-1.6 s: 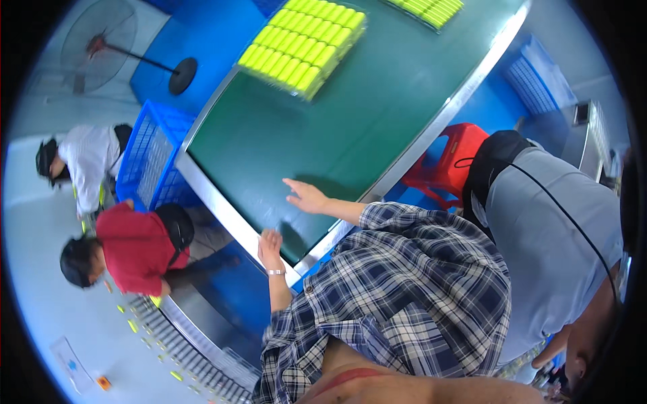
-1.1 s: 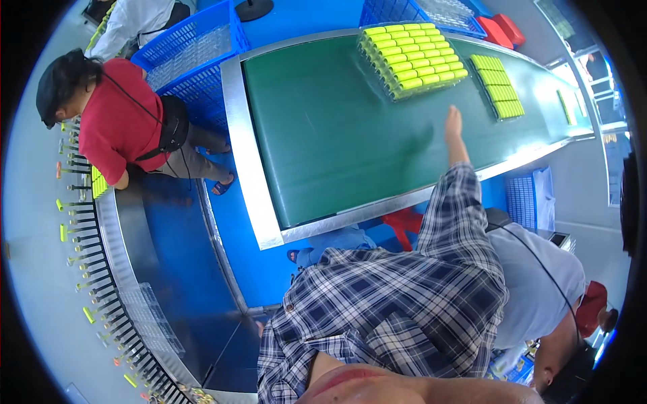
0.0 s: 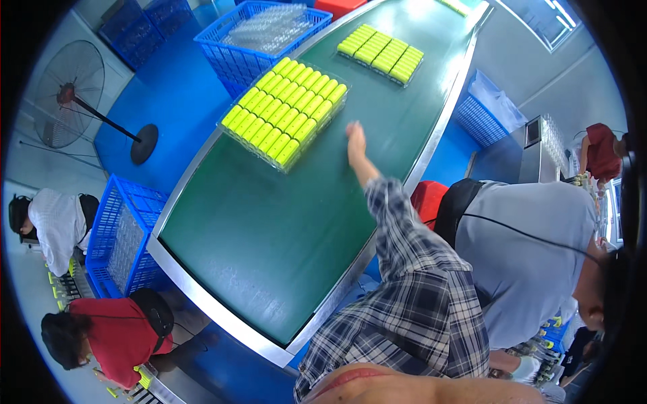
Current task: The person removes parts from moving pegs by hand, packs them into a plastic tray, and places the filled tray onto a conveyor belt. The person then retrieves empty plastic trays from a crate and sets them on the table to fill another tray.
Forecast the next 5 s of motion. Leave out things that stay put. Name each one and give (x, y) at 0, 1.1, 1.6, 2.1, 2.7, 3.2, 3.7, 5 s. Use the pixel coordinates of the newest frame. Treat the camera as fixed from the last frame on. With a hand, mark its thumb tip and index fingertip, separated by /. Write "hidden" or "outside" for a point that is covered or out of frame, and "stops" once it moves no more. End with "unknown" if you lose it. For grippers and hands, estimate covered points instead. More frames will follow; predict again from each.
clear plastic tray: outside outside (504, 346) (492, 319) (444, 275) (514, 279) stops
neon yellow plastic shell: hidden hidden hidden (506, 196) (506, 196) (438, 193) (457, 194) (522, 255)
neon yellow plastic shell: hidden hidden hidden hidden (546, 235) (546, 235) (506, 214) hidden
left hand: (271, 315)/(270, 311) (401, 310)/(397, 312) (460, 322)/(451, 317) (433, 318)/(434, 301) (403, 245)/(398, 242) (429, 191)/(441, 189) (431, 196)/(436, 187) (407, 294)/(406, 284)
right hand: (350, 128)/(342, 132) (443, 352)/(442, 350) (478, 387)/(486, 394) (477, 373)/(479, 369) (450, 299)/(453, 294) (488, 256)/(490, 246) (494, 219)/(497, 216) (470, 260)/(467, 253)

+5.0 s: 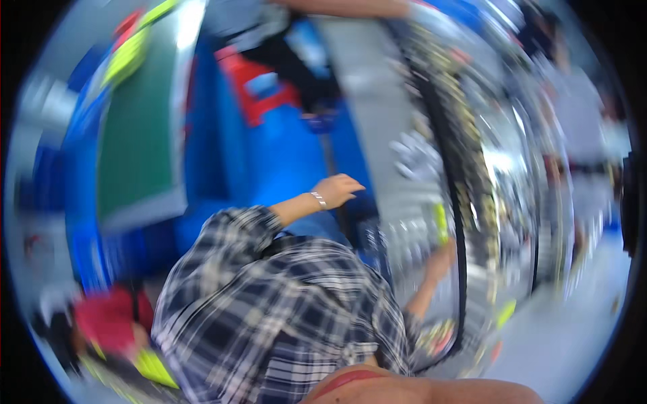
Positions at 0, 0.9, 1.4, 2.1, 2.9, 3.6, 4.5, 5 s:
blue plastic crate: hidden (195, 0) (195, 0) (195, 0) (214, 1) (195, 13) (183, 37) (191, 30)
stack of clear plastic trays: hidden hidden hidden outside outside outside outside (183, 26)
left hand: (351, 192)/(358, 182) (292, 146)/(292, 139) (215, 142)/(199, 150) (219, 218)/(226, 219) (160, 139)/(162, 145) (162, 103)/(164, 112) (140, 71)/(141, 73) (141, 61)/(144, 64)
right hand: (441, 240)/(446, 232) (420, 189)/(431, 176) (370, 158)/(379, 142) (249, 23)/(249, 15) (211, 8)/(218, 5) (184, 51)/(188, 49) (181, 33)/(167, 31) outside

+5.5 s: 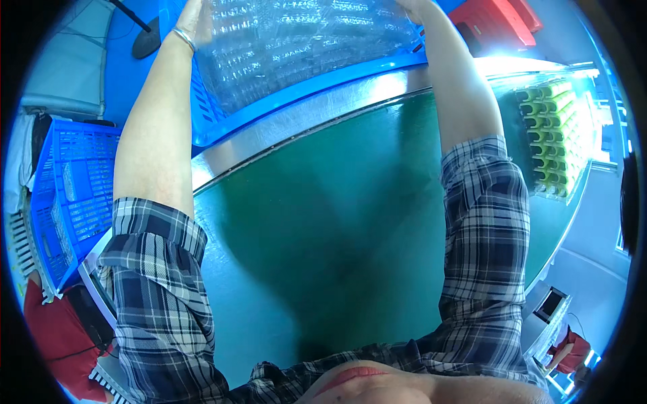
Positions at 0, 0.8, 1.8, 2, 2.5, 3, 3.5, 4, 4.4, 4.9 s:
stack of clear plastic trays: (303, 42) (226, 380) outside (319, 394) (362, 368) outside stops
neon yellow plastic shell: hidden hidden hidden hidden hidden outside outside (412, 374) (406, 380) (331, 371)
left hand: outside (145, 343)/(169, 302) (246, 332)/(267, 323) (308, 328)/(313, 321) (329, 334)/(328, 315) (296, 356)/(300, 349) (376, 389)/(385, 387) (408, 361)/(422, 366) (401, 362)/(415, 362) (325, 347)/(341, 347)
right hand: outside (378, 371)/(387, 353) outside (353, 394)/(355, 385) (383, 394)/(389, 391) outside (358, 401)/(369, 397) (427, 390)/(428, 382) (410, 375)/(423, 370) (341, 365)/(355, 363)

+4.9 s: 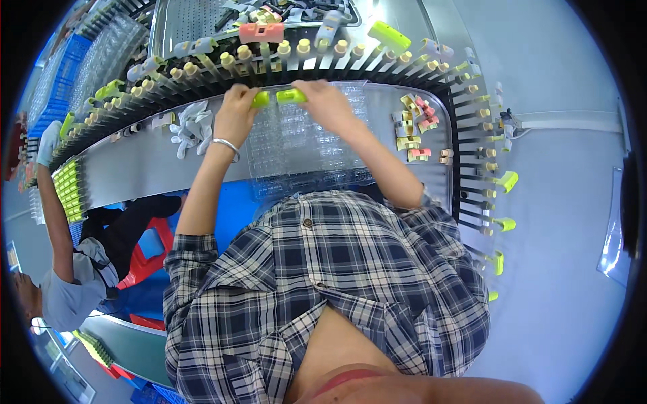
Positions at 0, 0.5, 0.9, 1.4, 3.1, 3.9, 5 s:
neon yellow plastic shell: (290, 96) (290, 108) stops
neon yellow plastic shell: (389, 36) (389, 36) (237, 35) (204, 80) (261, 123) stops
neon yellow plastic shell: (508, 181) (508, 181) (508, 181) (471, 60) (291, 119) stops
neon yellow plastic shell: hidden (525, 106) (525, 106) (525, 106) (525, 106) (259, 40) (260, 138)
neon yellow plastic shell: hidden (532, 145) (532, 145) (532, 145) (532, 145) (302, 45) (289, 133)
left hand: (259, 106)/(261, 89) (273, 103)/(275, 86) (232, 48)/(230, 30) (206, 89)/(197, 69) (272, 39)/(304, 23) (242, 43)/(248, 27) (169, 75)/(188, 46)
right hand: (302, 104)/(301, 87) (301, 119)/(299, 104) (334, 95)/(337, 81) (470, 62)/(481, 58) (361, 39)/(359, 18) (308, 42)/(305, 38) (319, 132)/(316, 119)

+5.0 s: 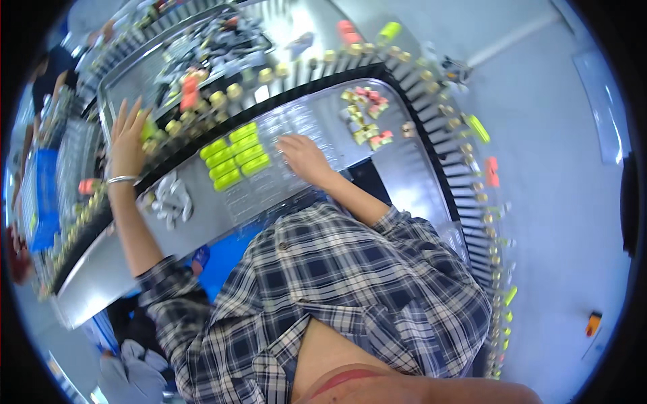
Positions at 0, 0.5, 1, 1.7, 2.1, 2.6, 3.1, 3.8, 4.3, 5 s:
neon yellow plastic shell: (147, 128) (119, 156) (94, 182) (238, 187) (236, 189) (232, 192) (226, 196) stops
neon yellow plastic shell: (389, 32) (389, 32) (289, 58) (254, 181) stops
neon yellow plastic shell: (477, 127) (477, 127) (477, 127) (477, 127) (477, 127) (477, 127) (193, 107) (131, 154) (245, 199) (239, 202)
neon yellow plastic shell: hidden hidden hidden (497, 195) (497, 195) (497, 195) (497, 195) (400, 36) (366, 59) (306, 127)
left hand: (137, 139)/(146, 109) (115, 165)/(114, 143) (94, 184)/(87, 175) (239, 197)/(234, 179) (247, 166)/(231, 151) (240, 136)/(244, 117) (193, 118)/(190, 97) (140, 144)/(130, 130) (250, 207)/(241, 192) (244, 186)/(221, 175)
right hand: (288, 157)/(282, 145) (357, 54)/(361, 42) (299, 63)/(296, 50) (271, 188)/(261, 174) (266, 196)/(258, 173) (279, 158)/(277, 134) (358, 68)/(366, 46) (406, 44)/(399, 30) (366, 68)/(363, 50) (275, 201)/(261, 199)

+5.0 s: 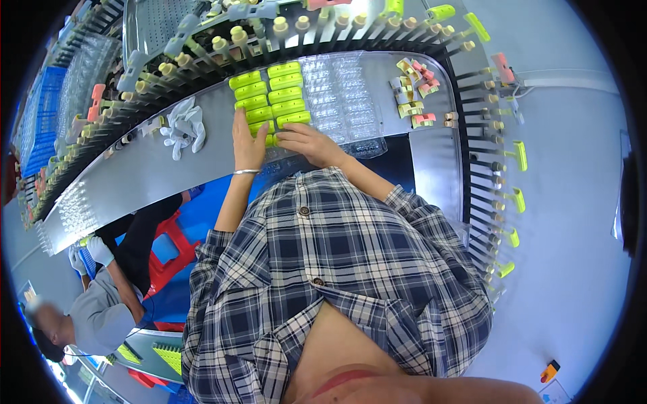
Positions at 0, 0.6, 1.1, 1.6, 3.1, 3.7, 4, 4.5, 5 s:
neon yellow plastic shell: (365, 81) (289, 134) (297, 133) stops
neon yellow plastic shell: (393, 6) (393, 6) (393, 6) (393, 6) (99, 63) (55, 130) (38, 154) (260, 148) (270, 154)
neon yellow plastic shell: (476, 26) (476, 26) (476, 26) (476, 26) (307, 139) (308, 143) stops
left hand: (265, 125)/(243, 107) (256, 118)/(239, 107) (246, 83)/(230, 77) (197, 62)/(188, 51) (100, 69)/(94, 71) (59, 127)/(55, 122) (49, 149)/(43, 149) (258, 158)/(251, 140) (226, 112)/(225, 92)
right hand: (295, 149)/(281, 143) (300, 137)/(298, 128) (273, 93)/(290, 67) (303, 78)/(310, 54) (309, 148)/(300, 129) (322, 150)/(316, 139) (319, 149)/(311, 137) (281, 147)/(267, 137) (323, 124)/(316, 106)

